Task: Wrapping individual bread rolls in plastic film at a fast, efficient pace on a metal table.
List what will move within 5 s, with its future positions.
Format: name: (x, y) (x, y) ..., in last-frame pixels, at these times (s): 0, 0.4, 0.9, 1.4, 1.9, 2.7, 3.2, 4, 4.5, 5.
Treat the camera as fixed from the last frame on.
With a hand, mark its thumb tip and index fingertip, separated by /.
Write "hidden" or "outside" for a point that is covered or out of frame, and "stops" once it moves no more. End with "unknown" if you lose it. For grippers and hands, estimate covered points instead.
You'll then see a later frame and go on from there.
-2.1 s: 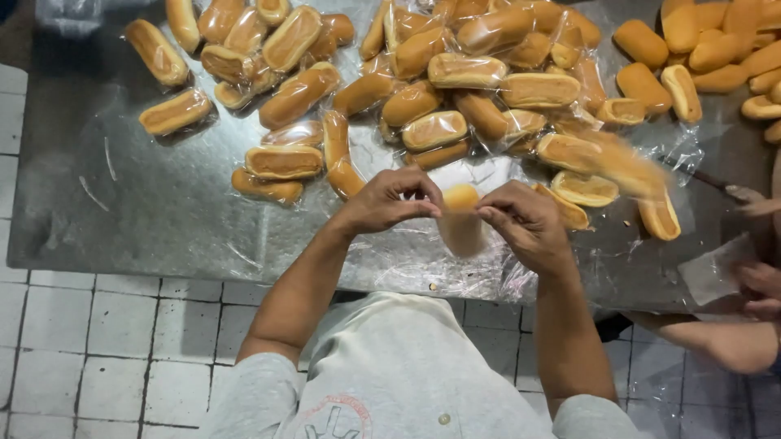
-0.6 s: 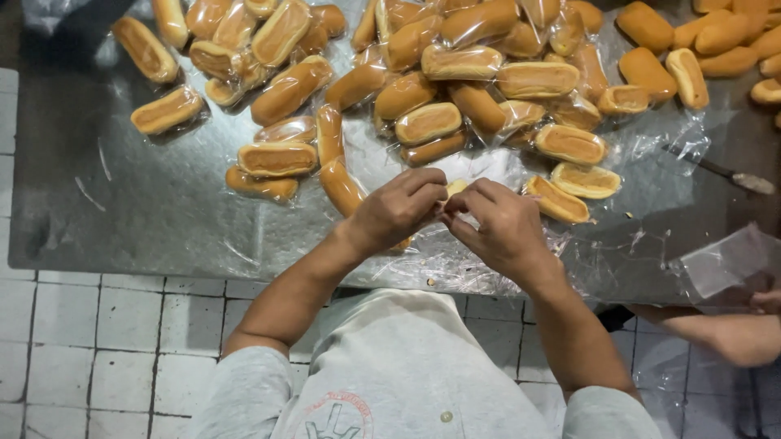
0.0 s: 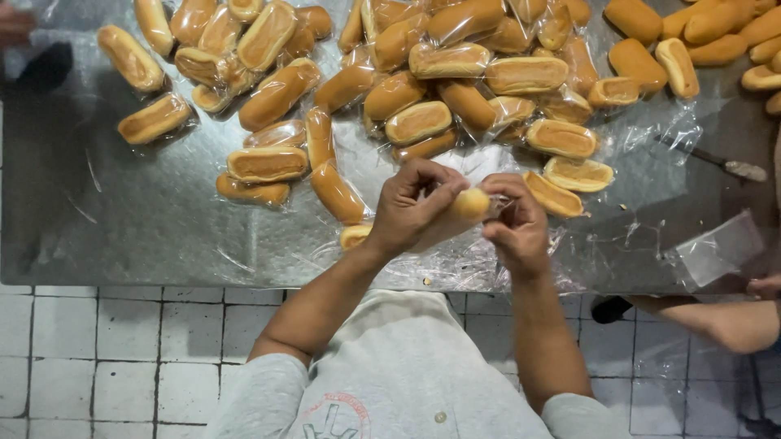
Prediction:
plastic-wrapped bread roll: (454, 216) (433, 189) (447, 205) (227, 89) hidden hidden hidden hidden hidden hidden
plastic-wrapped bread roll: (356, 237) (356, 237) (356, 237) (356, 237) (356, 237) (369, 217) (383, 233) (451, 231) (439, 221) (445, 236)
left hand: (465, 186)/(452, 183) (446, 136)/(437, 139) (428, 218)/(430, 201) (273, 174)/(259, 170) (351, 214)/(342, 182) (365, 240)/(358, 254) (399, 252)/(412, 196) (434, 209)/(431, 213) (434, 214)/(438, 210) (427, 209)/(424, 205)
right hand: (476, 225)/(485, 187) (469, 160)/(471, 161) (451, 224)/(452, 223) (364, 220)/(383, 205) (362, 193)/(367, 148) (386, 232)/(395, 215) (411, 203)/(408, 190) (465, 218)/(468, 219) (435, 224)/(435, 222) (594, 232)/(599, 236)

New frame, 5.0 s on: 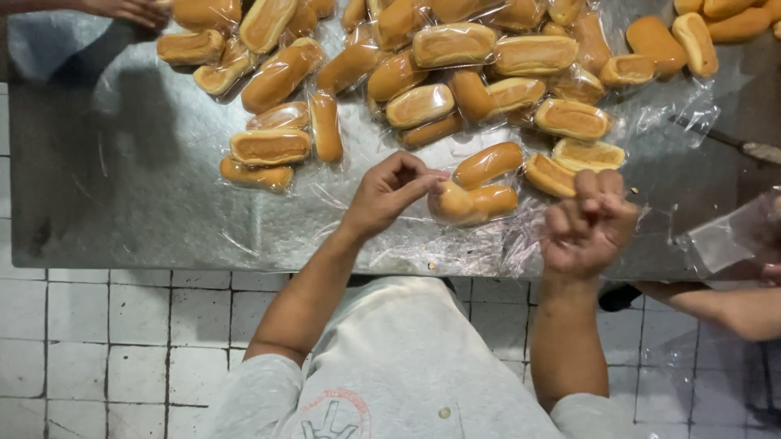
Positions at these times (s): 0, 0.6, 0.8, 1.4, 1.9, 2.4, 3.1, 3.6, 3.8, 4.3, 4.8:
plastic-wrapped bread roll: (453, 202) (413, 183) (404, 198) (224, 90) stops
plastic-wrapped bread roll: (488, 163) (488, 163) (488, 163) (439, 139) (420, 206) (434, 190) (413, 194) (414, 158) (412, 193) (262, 58) (222, 44)
plastic-wrapped bread roll: (491, 201) (491, 201) (491, 201) (491, 201) (491, 201) (491, 201) (491, 201) (491, 201) (491, 201) (461, 187) (380, 165)
left hand: (435, 181)/(432, 177) (386, 195)/(384, 195) (396, 222)/(403, 207) (427, 195)/(404, 169) (423, 232)/(436, 183) (430, 197)/(426, 189) (412, 170)/(409, 168) (410, 142)/(407, 141) (393, 203)/(388, 190) (286, 131)/(289, 130) (422, 218)/(423, 181)
right hand: (608, 206)/(613, 211) (420, 206)/(426, 207) (416, 212)/(413, 212) (455, 186)/(466, 163) (448, 182)/(451, 167) (467, 210)/(465, 201) (572, 186)/(564, 177) (447, 161)/(454, 157) (423, 214)/(427, 216) (488, 212)/(491, 190) (428, 191)/(441, 148)

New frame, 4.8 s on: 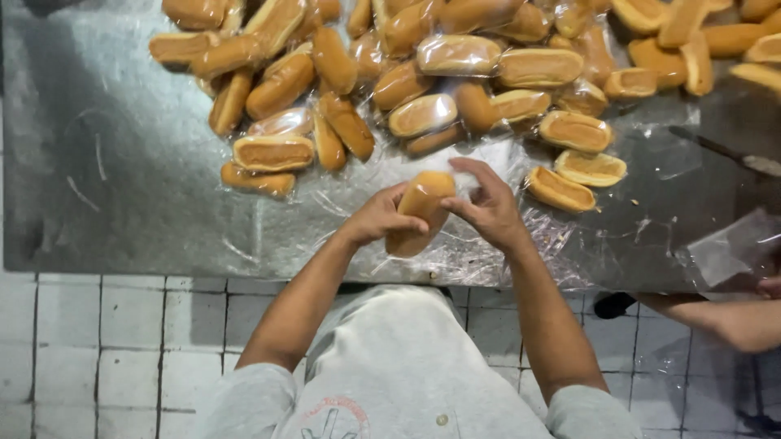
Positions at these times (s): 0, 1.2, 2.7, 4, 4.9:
plastic-wrapped bread roll: (419, 212) (462, 214) (593, 261) (563, 264) (661, 256)
left hand: (428, 231)/(429, 194) (453, 176)/(454, 168) (474, 218)/(478, 212) (474, 214)/(481, 200) (478, 198)/(473, 198)
right hand: (436, 205)/(450, 163) (474, 187)/(473, 186) (467, 228)/(478, 221) (464, 223)/(468, 216) (476, 209)/(482, 205)

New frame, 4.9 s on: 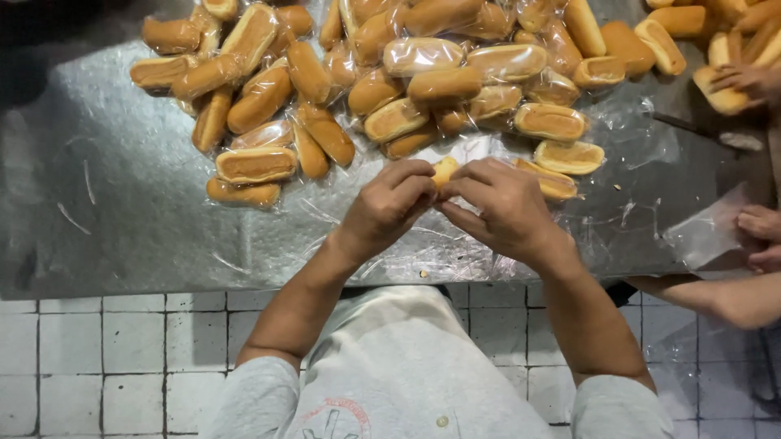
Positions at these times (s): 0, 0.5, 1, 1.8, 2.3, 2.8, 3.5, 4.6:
plastic-wrapped bread roll: (444, 173) (439, 174) (453, 186) (442, 172) (450, 180) (433, 158) (437, 170) (450, 184)
left hand: (441, 191)/(436, 191) (438, 188)/(431, 191) (451, 204)/(453, 198) (439, 193)/(441, 175) (443, 196)/(451, 179) (442, 189)/(439, 193) (429, 181)/(432, 185) (432, 184)/(426, 183)
right hand: (440, 201)/(444, 196) (434, 200)/(437, 197) (439, 219)/(456, 220) (435, 201)/(436, 189) (434, 220)/(455, 219) (450, 184)/(446, 170) (431, 194)/(433, 191) (618, 176)/(613, 180)

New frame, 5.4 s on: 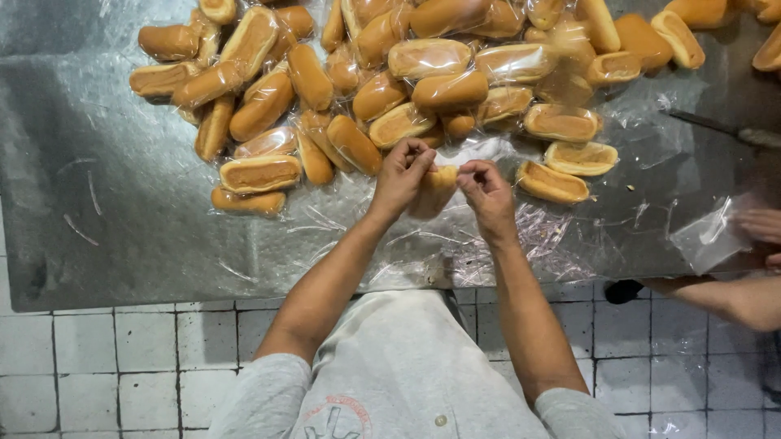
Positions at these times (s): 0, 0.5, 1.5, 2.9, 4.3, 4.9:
plastic-wrapped bread roll: (433, 191) (431, 211) (269, 58) hidden hidden hidden
plastic-wrapped bread roll: (407, 192) (407, 192) (407, 192) (508, 245) (519, 184) (356, 128)
plastic-wrapped bread roll: hidden (398, 150) (398, 150) (398, 150) (398, 150) (405, 168)
left hand: (432, 152)/(429, 149) (439, 151)/(439, 150) (321, 165)/(323, 162) (474, 219)/(474, 208) (495, 155)/(486, 157) (330, 175)/(327, 169)
right hand: (455, 179)/(461, 171) (467, 168)/(463, 169) (547, 344)/(553, 329) (503, 218)/(504, 207) (520, 172)/(522, 170) (421, 196)/(436, 173)

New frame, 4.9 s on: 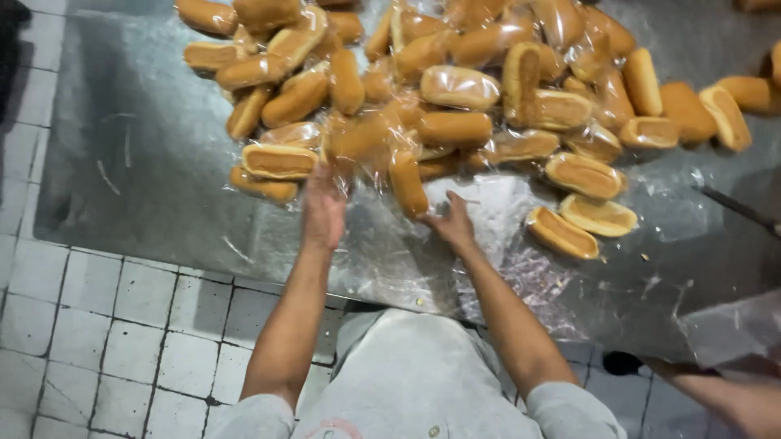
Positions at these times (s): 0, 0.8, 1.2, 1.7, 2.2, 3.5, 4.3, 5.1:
plastic-wrapped bread roll: (361, 137) (191, 32) stops
plastic-wrapped bread roll: (408, 184) (468, 252) (527, 273) (508, 261) (488, 264) (234, 62) stops
plastic-wrapped bread roll: hidden hidden hidden hidden hidden (466, 248) (487, 246) (497, 241)
left hand: (334, 175)/(333, 169) (453, 257)/(469, 209) (482, 243)/(483, 234) (483, 247)/(488, 235) (484, 195)/(477, 196) (447, 268)/(466, 218) (472, 243)/(483, 212) (495, 248)/(496, 246)
right hand: (423, 214)/(443, 195) (485, 221)/(487, 213) (518, 257)/(517, 247) (476, 260)/(486, 252) (518, 254)/(524, 211) (476, 231)/(467, 247) (500, 246)/(502, 237) (493, 260)/(498, 250)

